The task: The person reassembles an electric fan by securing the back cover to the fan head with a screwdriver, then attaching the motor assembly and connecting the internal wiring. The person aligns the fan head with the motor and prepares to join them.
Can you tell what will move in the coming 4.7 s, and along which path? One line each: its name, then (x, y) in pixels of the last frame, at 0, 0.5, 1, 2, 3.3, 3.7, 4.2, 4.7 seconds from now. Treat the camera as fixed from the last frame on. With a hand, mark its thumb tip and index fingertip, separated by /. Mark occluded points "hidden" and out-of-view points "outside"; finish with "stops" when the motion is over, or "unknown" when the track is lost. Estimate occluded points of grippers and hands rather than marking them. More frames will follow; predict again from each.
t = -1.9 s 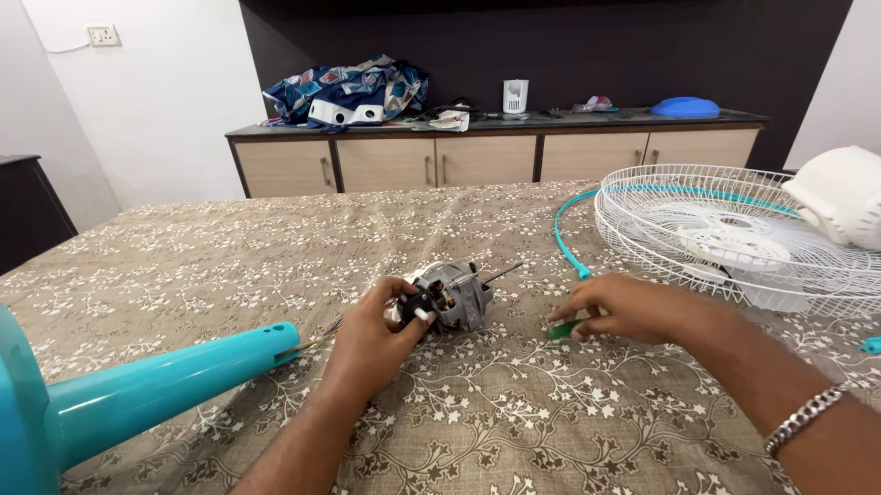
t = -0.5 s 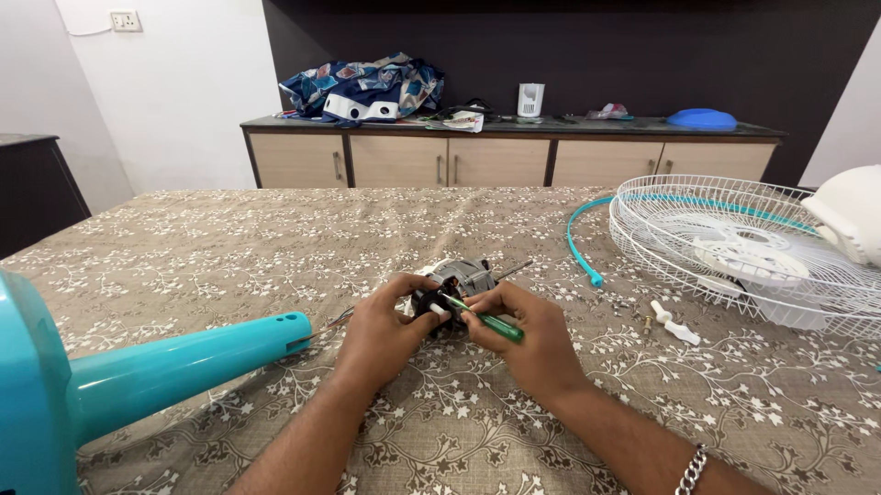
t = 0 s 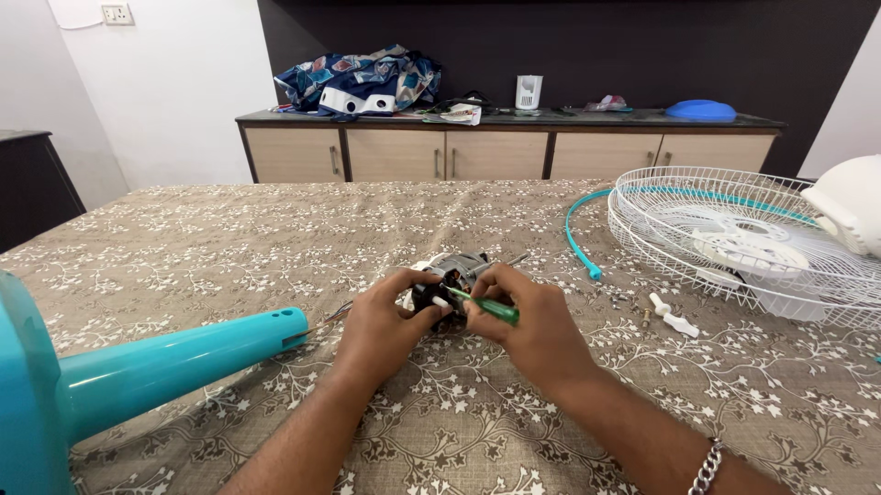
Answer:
green-handled screwdriver: (487, 305) (489, 288) (471, 298) (470, 297) (466, 294) (455, 290) (461, 294) (452, 294)
right hand: (466, 312)/(477, 303) (483, 300)/(486, 292) (481, 302)/(508, 332) (478, 296)/(499, 314) (473, 291)/(464, 307) (465, 297)/(485, 306) (464, 299)/(475, 290) (458, 295)/(463, 318)

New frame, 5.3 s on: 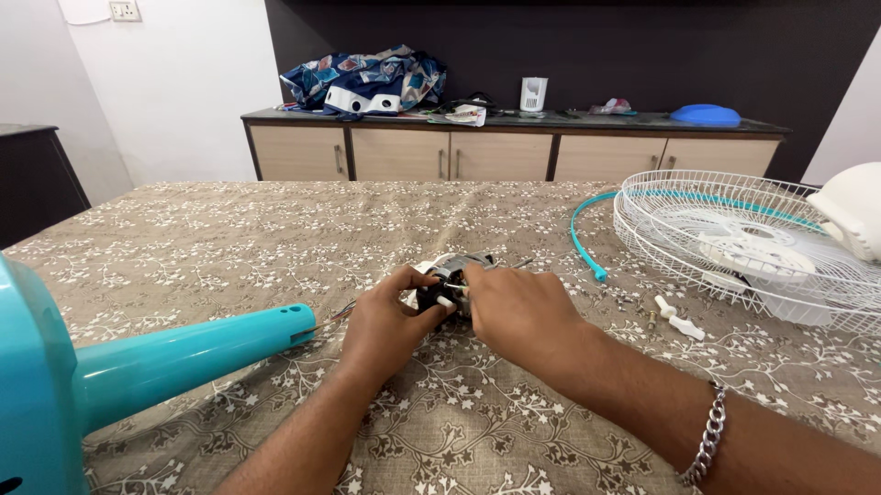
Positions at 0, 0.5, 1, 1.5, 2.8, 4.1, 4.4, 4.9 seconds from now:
grey fan motor with black gearbox: (453, 281) (454, 278) (459, 289) (463, 289) (455, 292) (469, 286) stops
green-handled screwdriver: (463, 289) (467, 292) (577, 245) (590, 287) (519, 281) (471, 315) stops
left hand: (446, 312)/(429, 284) (443, 310)/(427, 283) (444, 308)/(429, 279) (426, 310)/(430, 277) (432, 309)/(439, 280) (437, 294)/(445, 282) stops
right hand: (478, 295)/(483, 291) (471, 285)/(469, 310) (552, 248)/(567, 259) (579, 293)/(579, 281) (496, 285)/(481, 285) (451, 326)/(450, 322) stops

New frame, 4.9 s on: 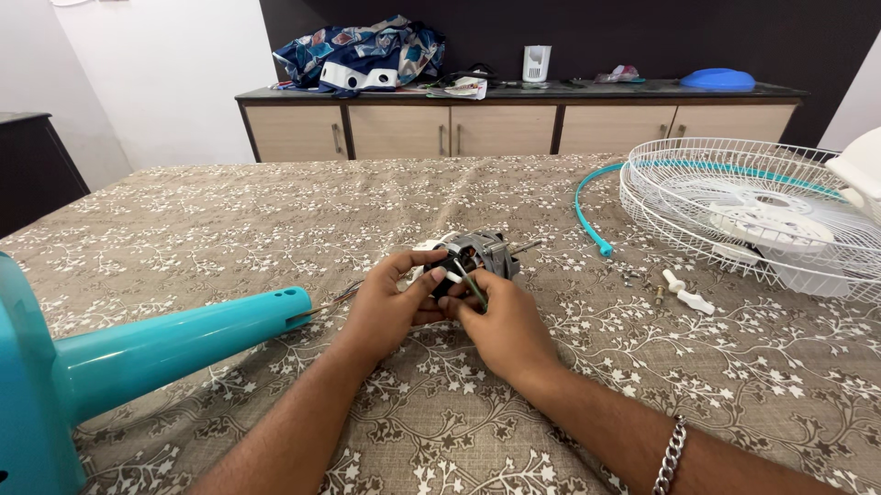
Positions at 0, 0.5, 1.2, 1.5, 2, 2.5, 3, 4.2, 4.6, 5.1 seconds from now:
green-handled screwdriver: (474, 287) (478, 269) (478, 287) (494, 298) (485, 325) (480, 319) (474, 315) (467, 320) (461, 315) (458, 312)
left hand: (436, 274)/(446, 258) (429, 274)/(439, 251) (436, 299)/(441, 254) (440, 309)/(438, 253) (433, 312)/(441, 254) (436, 312)/(440, 251) (433, 306)/(437, 254) (438, 308)/(440, 256) stops
right hand: (450, 305)/(454, 300) (485, 281)/(479, 281) (477, 295)/(464, 259) (476, 311)/(477, 296) (468, 338)/(493, 322) (460, 327)/(486, 316) (481, 329)/(497, 317) (464, 326)/(488, 327) (466, 316)/(482, 329) (464, 316)/(462, 333)

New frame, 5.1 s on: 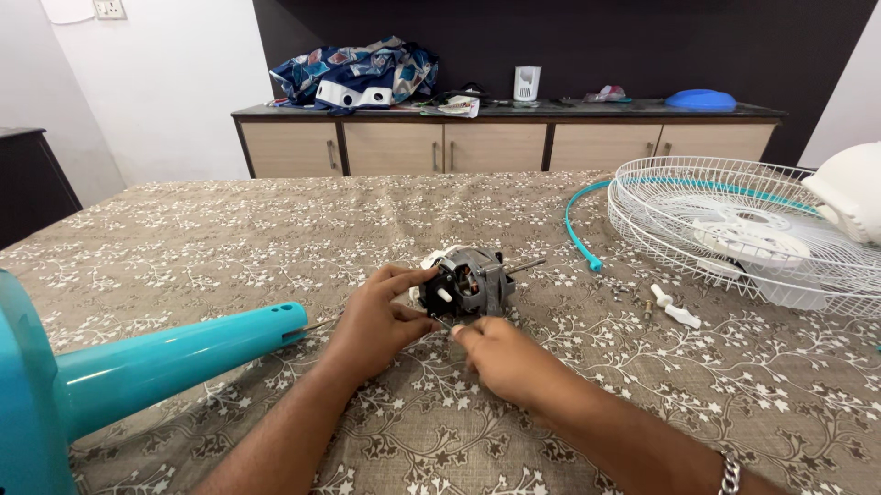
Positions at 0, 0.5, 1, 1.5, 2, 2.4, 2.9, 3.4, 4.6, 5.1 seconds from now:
green-handled screwdriver: (453, 329) (464, 340) (498, 338) (485, 336) (485, 339) (486, 341) (471, 335) (462, 334) hidden (566, 323)
left hand: (434, 328)/(438, 274) (432, 335)/(449, 278) (455, 347)/(450, 271) (443, 340)/(445, 266) (441, 341)/(443, 269) (444, 333)/(440, 268) (441, 330)/(437, 268) (440, 333)/(440, 268) (443, 332)/(439, 270) (433, 323)/(417, 260)
right hand: (459, 333)/(457, 350) (460, 340)/(475, 349) (488, 340)/(495, 336) (477, 342)/(481, 335) (475, 349)/(480, 339) (472, 347)/(479, 336) (468, 337)/(470, 330) (460, 339)/(476, 341) (485, 332)/(484, 355) (591, 279)/(595, 282)

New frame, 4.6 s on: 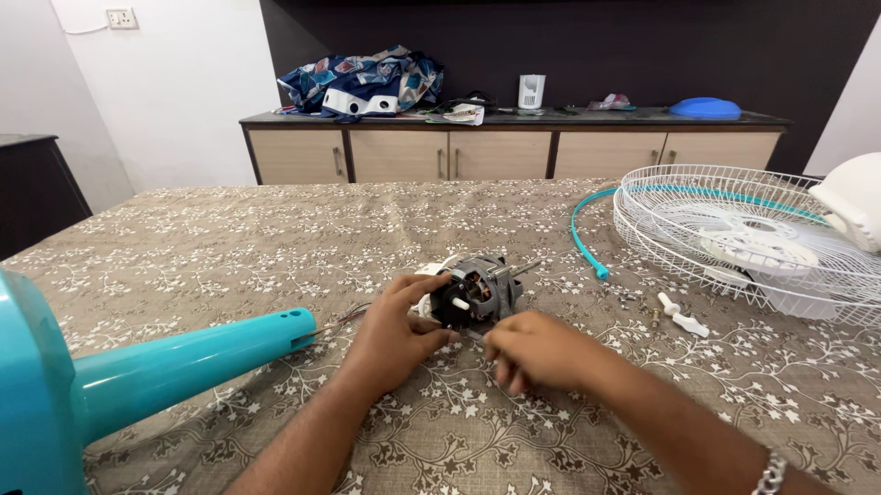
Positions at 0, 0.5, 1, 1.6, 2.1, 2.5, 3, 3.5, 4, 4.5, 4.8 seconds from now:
white plastic oscillation knob: (668, 304) hidden hidden hidden (585, 263) (517, 312) (502, 304) (505, 300) (505, 302) (502, 305) (498, 304)
left hand: (452, 339)/(448, 276) (442, 330)/(426, 266) (453, 320)/(425, 270) (454, 321)/(438, 283) (463, 322)/(450, 282) (477, 326)/(453, 288) (483, 338)/(467, 282) (479, 326)/(471, 297) (480, 318)/(474, 303) (482, 321)/(474, 303) (485, 317)/(478, 297)
right hand: (493, 340)/(492, 363) (600, 288)/(603, 290) (664, 298)/(672, 300) (658, 304)/(668, 303) (582, 267)/(582, 257) (503, 320)/(501, 312) (511, 317)/(508, 301) (522, 313)/(515, 296) (518, 319)/(516, 300) (516, 317)/(515, 298) (519, 301)/(515, 301)

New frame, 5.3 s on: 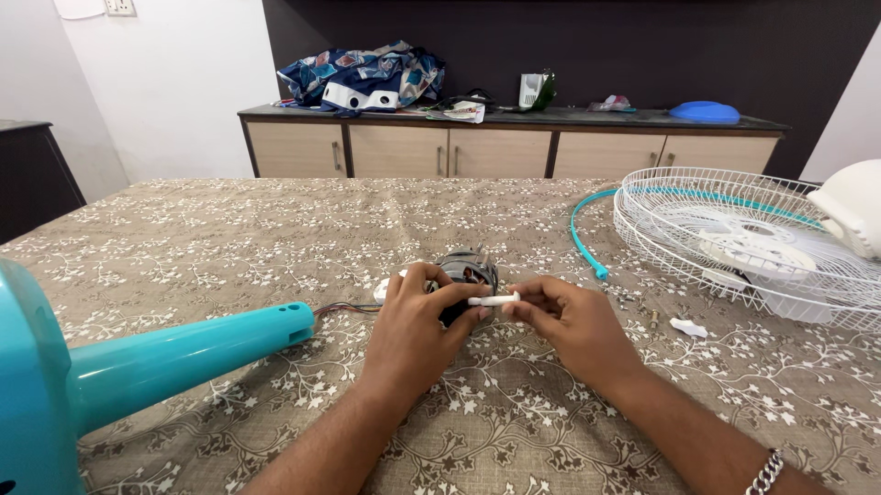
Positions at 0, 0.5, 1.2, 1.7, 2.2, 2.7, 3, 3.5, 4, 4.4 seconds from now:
left hand: (485, 315)/(478, 293) (483, 311)/(474, 295) (483, 313)/(474, 296) (482, 314)/(473, 295) (488, 326)/(459, 273) (483, 337)/(446, 281) (482, 336)/(448, 286) (480, 336)/(444, 279) (475, 329)/(436, 276) (473, 329)/(439, 276)
right hand: (513, 311)/(516, 305) (520, 314)/(515, 293) (515, 316)/(512, 290) (516, 300)/(508, 296) (516, 304)/(511, 306) (510, 318)/(509, 307) (509, 303)/(501, 304) (508, 314)/(501, 302) (505, 313)/(503, 284) (506, 326)/(507, 290)

